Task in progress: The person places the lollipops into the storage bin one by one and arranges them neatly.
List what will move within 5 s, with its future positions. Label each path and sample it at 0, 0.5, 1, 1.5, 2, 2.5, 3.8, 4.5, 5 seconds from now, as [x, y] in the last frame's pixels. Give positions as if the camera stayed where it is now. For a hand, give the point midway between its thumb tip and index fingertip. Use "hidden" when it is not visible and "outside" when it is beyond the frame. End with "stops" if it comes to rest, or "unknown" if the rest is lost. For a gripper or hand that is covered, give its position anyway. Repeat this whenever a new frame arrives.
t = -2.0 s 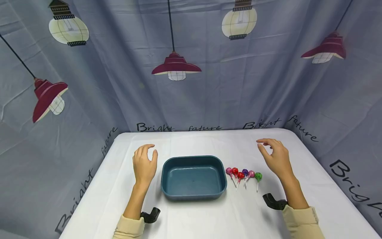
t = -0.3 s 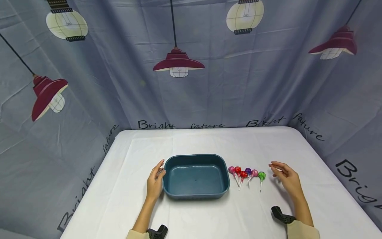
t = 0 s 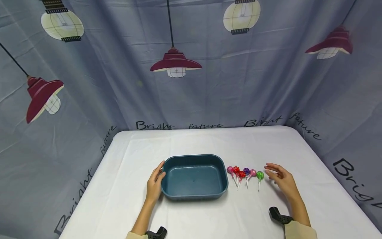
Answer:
green lollipop: [260, 177] [260, 177] [260, 177] [260, 176] [259, 176] [260, 177] [264, 179] [261, 172] [250, 159]
right hand: [271, 168] [265, 170] [264, 171] [263, 173] [263, 173] [263, 174] [267, 176] [265, 169] [253, 157]

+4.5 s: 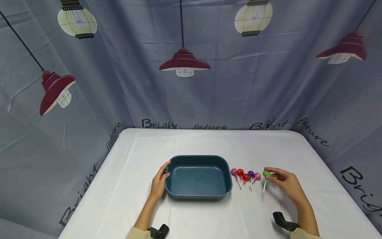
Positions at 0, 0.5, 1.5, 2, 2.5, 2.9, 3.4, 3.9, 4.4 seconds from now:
green lollipop: [266, 175] [256, 162] [212, 155] [200, 156] [183, 164] [180, 167] [178, 170] [175, 174] [174, 175]
right hand: [270, 172] [259, 160] [216, 153] [204, 155] [187, 163] [183, 166] [180, 169] [178, 173] [177, 173]

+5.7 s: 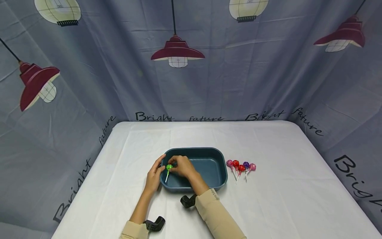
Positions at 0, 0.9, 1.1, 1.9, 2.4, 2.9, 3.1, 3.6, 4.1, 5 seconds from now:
right hand: [173, 167] [176, 158] [178, 153] [220, 134] [244, 139] [259, 149] [261, 153] [261, 162] [260, 165] [259, 166]

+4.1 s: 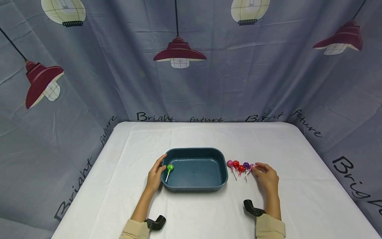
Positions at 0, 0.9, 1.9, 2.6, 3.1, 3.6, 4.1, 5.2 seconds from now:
pink lollipop: [252, 167] [252, 168] [255, 169] [260, 161] [252, 154] [235, 150] [226, 145] [196, 150]
right hand: [260, 166] [259, 167] [261, 167] [265, 159] [259, 152] [242, 149] [233, 143] [200, 148]

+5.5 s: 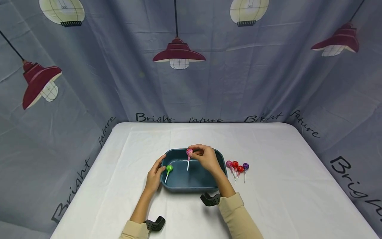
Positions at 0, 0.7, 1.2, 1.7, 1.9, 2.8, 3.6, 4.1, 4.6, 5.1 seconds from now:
pink lollipop: [189, 153] [179, 160] [178, 164] stops
right hand: [193, 152] [183, 159] [181, 163] [181, 165] [181, 165] [181, 166] [181, 166] [182, 165] [184, 163] [201, 155]

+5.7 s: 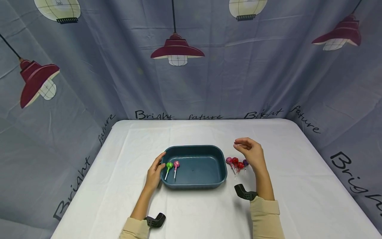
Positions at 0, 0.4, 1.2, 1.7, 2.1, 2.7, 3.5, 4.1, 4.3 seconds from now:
purple lollipop: [245, 163] [245, 163] [245, 163] [245, 163] [246, 163] [249, 163] [232, 153] [208, 152] [202, 153]
right hand: [241, 144] [253, 149] [251, 160] [251, 161] [251, 162] [252, 163] [237, 152] [213, 151] [205, 152]

